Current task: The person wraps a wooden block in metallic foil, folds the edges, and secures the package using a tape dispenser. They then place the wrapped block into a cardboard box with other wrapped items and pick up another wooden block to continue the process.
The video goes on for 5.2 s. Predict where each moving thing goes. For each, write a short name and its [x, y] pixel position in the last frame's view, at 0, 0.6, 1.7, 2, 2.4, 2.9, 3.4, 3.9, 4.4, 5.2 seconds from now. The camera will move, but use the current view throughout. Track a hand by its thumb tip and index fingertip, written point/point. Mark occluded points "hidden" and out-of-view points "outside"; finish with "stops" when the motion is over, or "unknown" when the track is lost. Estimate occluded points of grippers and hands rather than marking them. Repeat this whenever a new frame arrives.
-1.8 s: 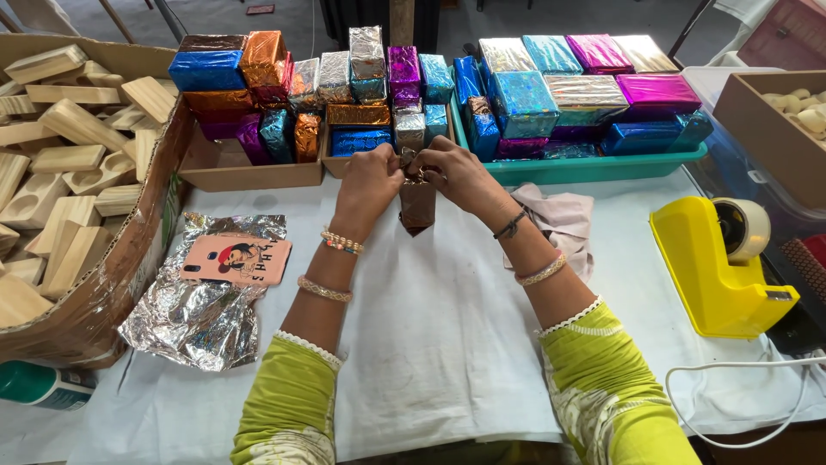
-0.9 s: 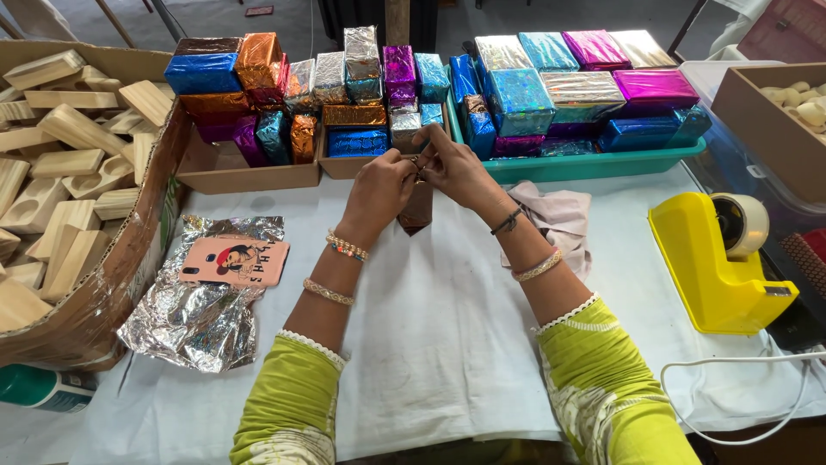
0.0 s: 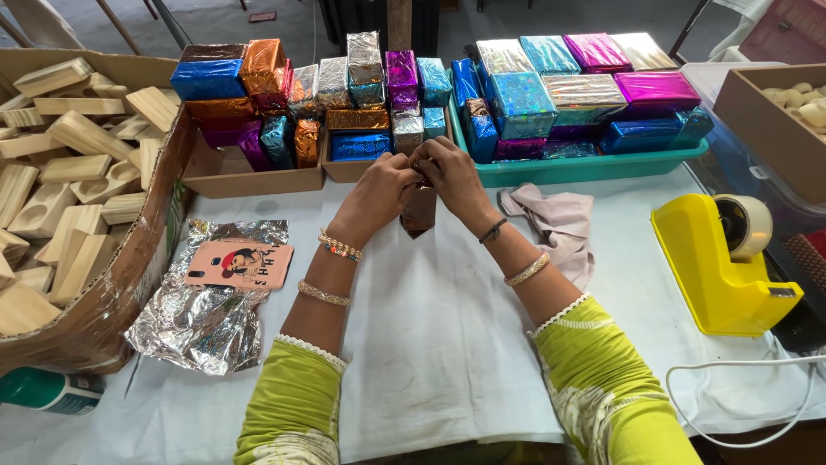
left hand: [413, 189]/[420, 182] [410, 188]/[420, 178] [412, 199]/[418, 180] [406, 193]/[409, 167] [413, 198]/[415, 164] [412, 198]/[416, 171] stops
right hand: [419, 160]/[416, 158] [419, 162]/[417, 156] [423, 165]/[419, 161] [424, 191]/[416, 172] [426, 189]/[408, 176] [422, 184]/[417, 180] [431, 165]/[435, 154] [598, 264]/[604, 251] [779, 280]/[784, 269] [770, 253]/[775, 252]

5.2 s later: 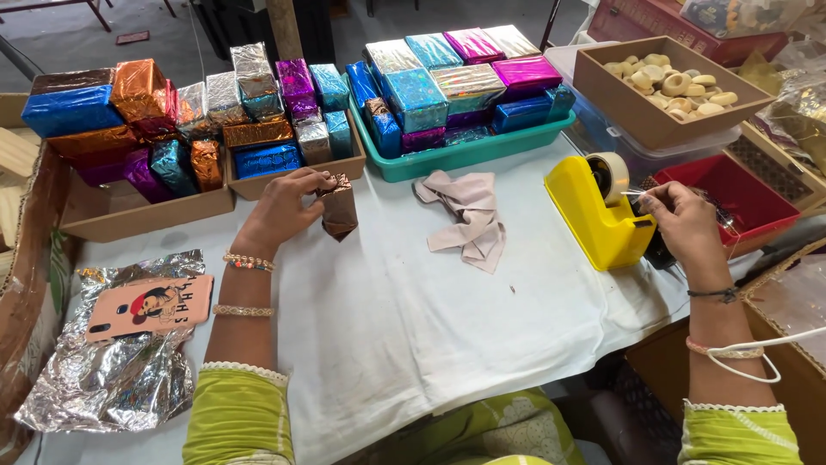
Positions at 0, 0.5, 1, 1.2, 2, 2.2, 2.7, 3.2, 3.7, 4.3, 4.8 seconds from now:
piece of clear tape: [629, 194] [636, 206] [640, 223] [648, 228] [651, 229] [651, 231] [661, 240] [649, 226] [648, 241] [492, 223] [369, 169]
right hand: [644, 198]/[648, 197] [647, 211]/[643, 206] [653, 222]/[659, 211] [652, 228]/[667, 217] [655, 233]/[657, 232] [653, 233]/[656, 234] [671, 242]/[663, 243] [655, 229]/[668, 228] [647, 245]/[663, 254] [501, 229]/[505, 218] [375, 172]/[373, 167]

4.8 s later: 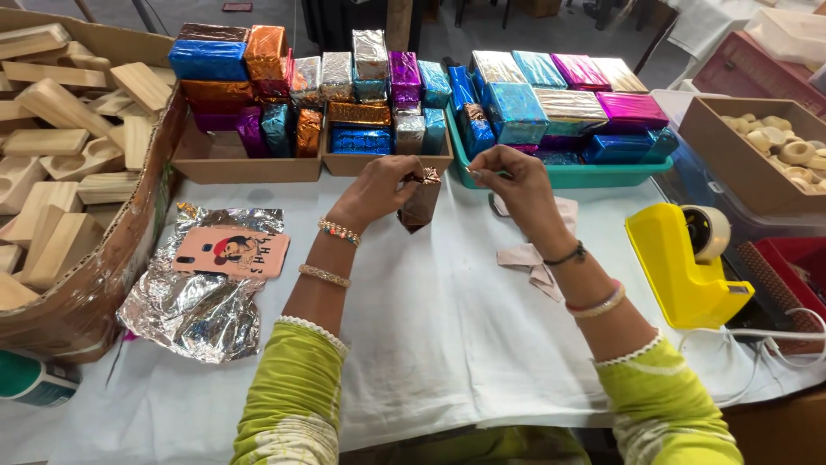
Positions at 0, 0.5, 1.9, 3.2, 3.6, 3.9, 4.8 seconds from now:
piece of clear tape: [470, 169] [423, 172] hidden hidden hidden hidden hidden
left hand: [416, 184]/[419, 172] [416, 186]/[419, 174] [415, 186]/[414, 177] [414, 185]/[412, 179] [410, 183]/[411, 164] [426, 195]/[431, 163] [416, 207]/[417, 173]
right hand: [475, 173]/[474, 168] [427, 167]/[430, 166] [429, 171]/[433, 163] [434, 165]/[435, 169] [438, 167]/[431, 170] [444, 157]/[434, 169] [419, 199]/[425, 166]

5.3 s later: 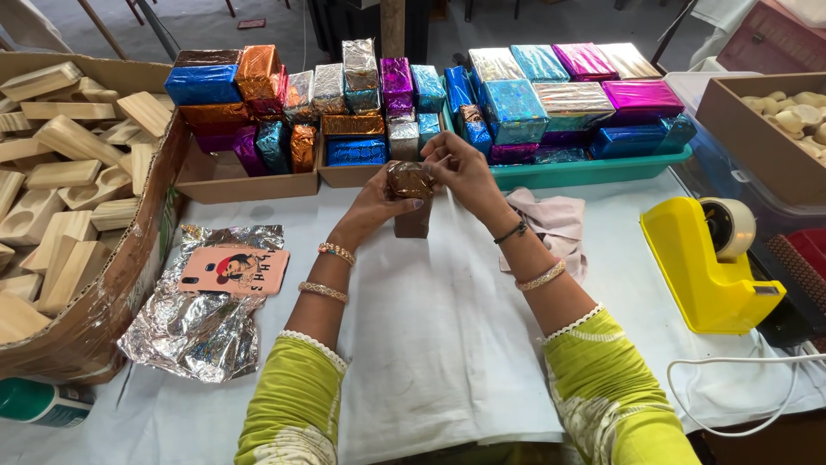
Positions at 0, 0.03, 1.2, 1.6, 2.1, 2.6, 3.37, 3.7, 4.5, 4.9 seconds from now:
left hand: [421, 205]/[416, 169] [421, 204]/[416, 169] [421, 188]/[419, 174] [417, 183]/[416, 172] [419, 182]/[416, 171] [422, 182]/[420, 170] [414, 181]/[418, 169] [408, 175]/[419, 168] [403, 193]/[393, 188] [406, 189]/[406, 188]
right hand: [426, 166]/[427, 154] [426, 163]/[428, 152] [423, 176]/[429, 151] [424, 197]/[424, 161] [428, 178]/[428, 155] [423, 173]/[445, 148] [423, 186]/[422, 166] [424, 195]/[417, 174] [418, 192]/[412, 174] [418, 191]/[415, 165]

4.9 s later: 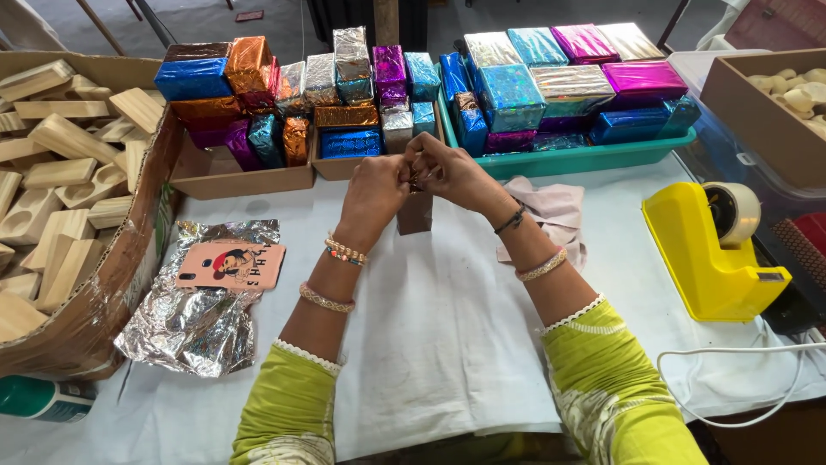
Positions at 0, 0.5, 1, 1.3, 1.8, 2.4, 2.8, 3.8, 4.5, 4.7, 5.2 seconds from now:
left hand: [404, 180]/[404, 179] [406, 190]/[415, 181] [402, 201]/[414, 189] [401, 201]/[415, 189] [405, 208]/[406, 198] [511, 355]/[584, 330] [477, 422]/[482, 403] [422, 229]/[459, 205] [343, 224]/[345, 203] [348, 223]/[345, 203] [350, 225]/[347, 205]
right hand: [416, 182]/[412, 156] [416, 183]/[414, 151] [409, 170]/[407, 149] [417, 156]/[418, 138] [409, 170]/[409, 154] [415, 171]/[417, 162] stops

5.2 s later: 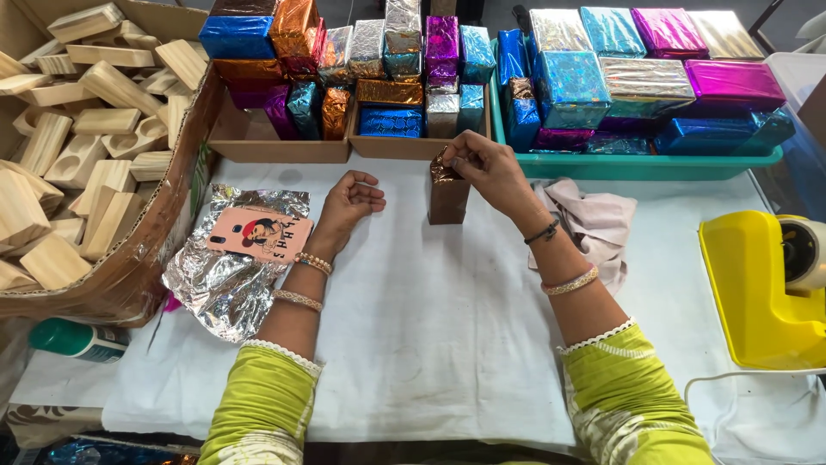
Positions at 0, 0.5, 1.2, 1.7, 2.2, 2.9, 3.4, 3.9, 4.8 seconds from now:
left hand: [375, 206]/[375, 184] [360, 202]/[366, 174] [363, 202]/[367, 172] [364, 202]/[368, 172] [369, 202]/[371, 173] [381, 198]/[387, 175] [436, 214]/[448, 173] [444, 220]/[457, 177] [440, 221]/[455, 177]
right hand: [454, 161]/[451, 157] [454, 160]/[451, 156] [454, 160]/[451, 156] [455, 160]/[452, 156] [454, 159]/[451, 156] [453, 159]/[450, 156] [455, 158]/[452, 154] [472, 135]/[474, 124] [454, 157]/[447, 142]

